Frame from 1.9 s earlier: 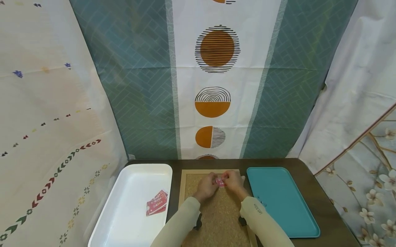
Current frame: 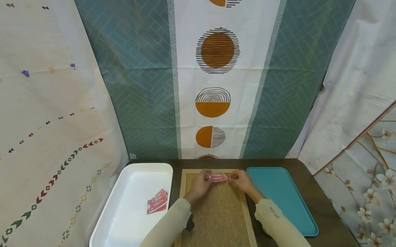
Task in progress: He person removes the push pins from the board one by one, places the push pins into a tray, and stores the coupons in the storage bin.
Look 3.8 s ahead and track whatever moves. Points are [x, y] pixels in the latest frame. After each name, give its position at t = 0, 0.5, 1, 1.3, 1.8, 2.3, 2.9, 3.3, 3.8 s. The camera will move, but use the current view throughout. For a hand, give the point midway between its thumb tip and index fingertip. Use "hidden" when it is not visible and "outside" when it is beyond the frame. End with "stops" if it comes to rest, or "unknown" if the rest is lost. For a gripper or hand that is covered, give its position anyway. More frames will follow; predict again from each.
pink coupon: [218, 178] [214, 176] [211, 173] [207, 173] [200, 175] [188, 178] [175, 179] [164, 181] [156, 190]
small push pin: [230, 179] [237, 182] [242, 183] [246, 184] [250, 186] [255, 190] [259, 194] stops
left hand: [210, 175] [206, 175] [203, 172] [198, 173] [191, 176] [179, 179] [167, 181] [155, 184] [147, 192]
right hand: [228, 179] [235, 182] [240, 184] [243, 185] [248, 187] [253, 191] [257, 194] stops

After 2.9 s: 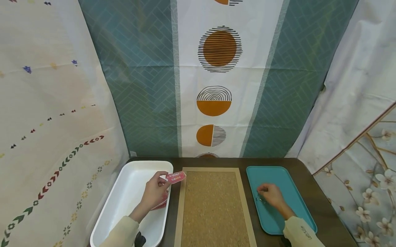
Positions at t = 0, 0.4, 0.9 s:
pink coupon: [176, 177] [165, 178] [157, 187]
left hand: [167, 178] [155, 181] [147, 190]

